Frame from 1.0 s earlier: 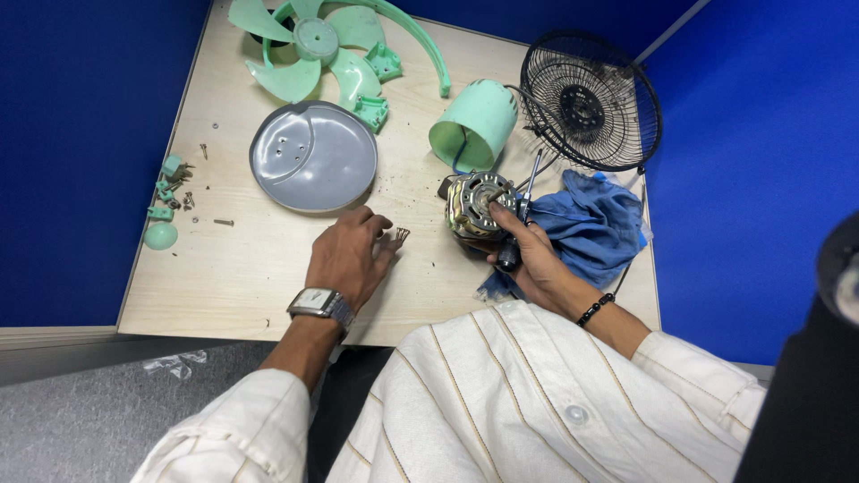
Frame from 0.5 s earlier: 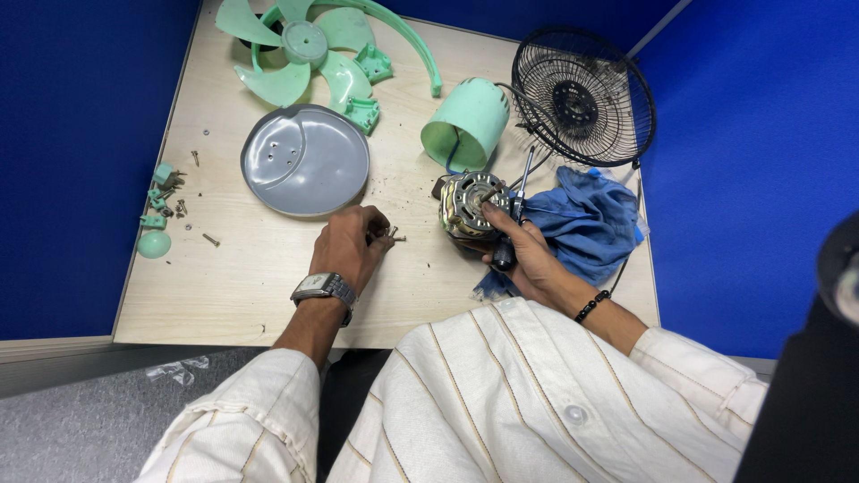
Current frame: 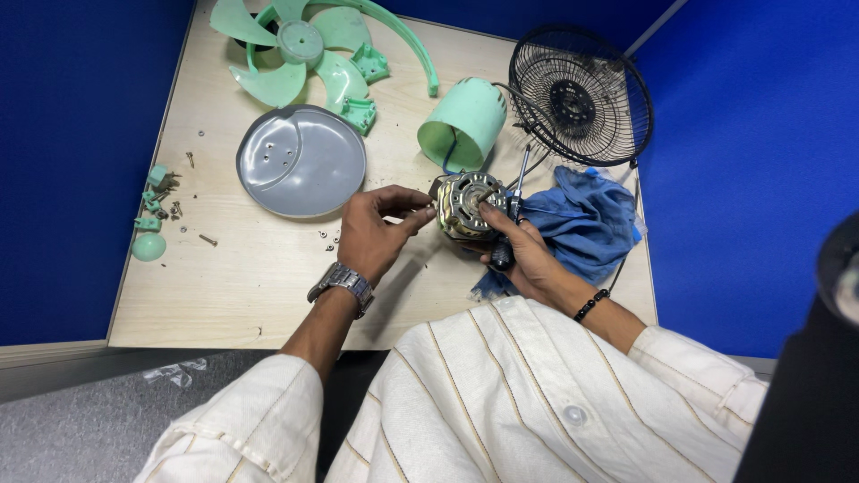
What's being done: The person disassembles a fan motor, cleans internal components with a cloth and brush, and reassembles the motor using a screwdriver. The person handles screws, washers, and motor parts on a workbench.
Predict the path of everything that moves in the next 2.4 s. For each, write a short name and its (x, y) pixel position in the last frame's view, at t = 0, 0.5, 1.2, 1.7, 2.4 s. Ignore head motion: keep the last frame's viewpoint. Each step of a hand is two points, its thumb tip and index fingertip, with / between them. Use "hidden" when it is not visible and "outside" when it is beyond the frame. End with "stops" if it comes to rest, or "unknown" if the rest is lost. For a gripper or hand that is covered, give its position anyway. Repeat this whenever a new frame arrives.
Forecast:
long metal screw: (432, 205) (453, 228) hidden hidden hidden
long metal screw: hidden hidden hidden (396, 242) (447, 228)
left hand: (431, 213)/(427, 200) (449, 234)/(449, 220) (447, 236)/(448, 228) (396, 245)/(382, 226) (449, 229)/(438, 218)

